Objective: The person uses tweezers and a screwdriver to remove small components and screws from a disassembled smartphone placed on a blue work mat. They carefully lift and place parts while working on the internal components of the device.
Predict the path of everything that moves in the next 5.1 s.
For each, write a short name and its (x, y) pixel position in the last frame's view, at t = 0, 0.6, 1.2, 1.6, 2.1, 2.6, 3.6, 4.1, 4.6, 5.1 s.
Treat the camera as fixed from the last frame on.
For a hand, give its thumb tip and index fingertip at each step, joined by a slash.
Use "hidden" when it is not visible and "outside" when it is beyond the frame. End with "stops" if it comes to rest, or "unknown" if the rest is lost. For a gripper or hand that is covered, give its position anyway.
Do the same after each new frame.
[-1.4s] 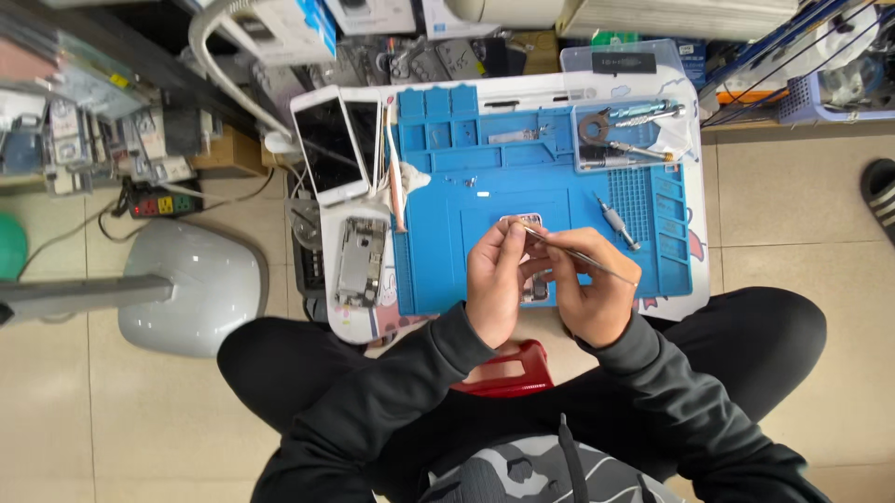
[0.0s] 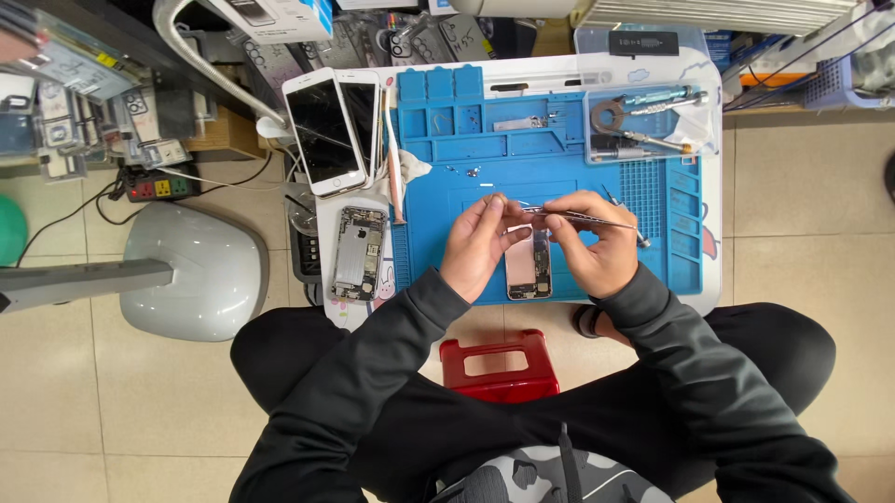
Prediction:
metal tweezers: (582, 217) (582, 228) (609, 179) (607, 204) (593, 205) (561, 204) (564, 233) (558, 232) (569, 213) (564, 216)
tiny metal phone component: (526, 207) (521, 218) (537, 187) (535, 195) (528, 183) (501, 180) (514, 198) stops
left hand: (498, 200)/(510, 203) (484, 212)/(500, 215) (509, 188)/(521, 186) (498, 188)/(515, 182) (500, 178)/(517, 173) (480, 179)/(494, 173) (494, 198)/(508, 190) (499, 198)/(511, 188) (507, 196)/(518, 187) (512, 199)/(520, 188)
right hand: (552, 213)/(547, 207) (550, 223)/(547, 216) (573, 178)/(570, 178) (559, 206)/(565, 194) (544, 194)/(546, 192) (519, 188)/(515, 191) (527, 207)/(519, 216) (522, 206)/(514, 215) (536, 200)/(528, 203) (532, 205)/(526, 207)

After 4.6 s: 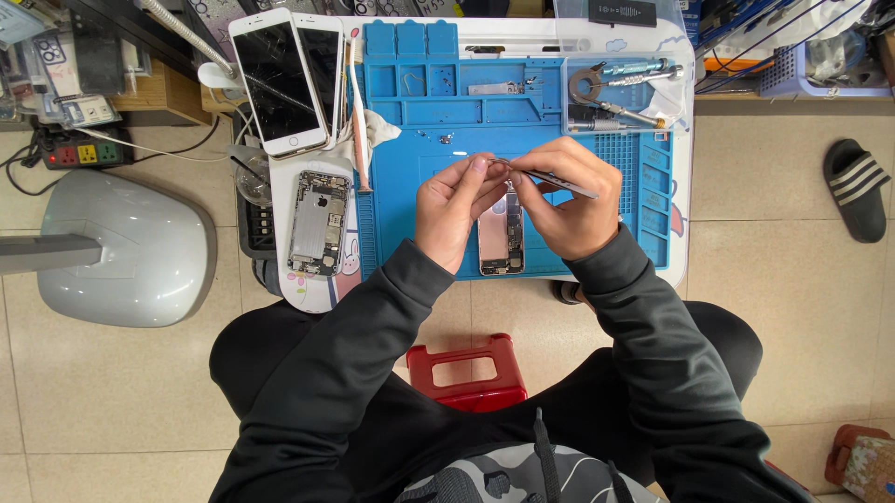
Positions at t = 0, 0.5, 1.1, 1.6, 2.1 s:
metal tweezers: (551, 179) (545, 182) (572, 189) (529, 200) (518, 202)
tiny metal phone component: (498, 161) (493, 165) (510, 181) (488, 195) (486, 196)
left hand: (483, 163)/(494, 155) (487, 166)/(495, 157) (502, 213)/(475, 188) (493, 250)/(473, 203) (493, 251)/(472, 201)
right hand: (516, 164)/(507, 166) (511, 170)/(505, 171) (533, 184)/(531, 182) (506, 198)/(502, 191) (497, 197)/(494, 192)

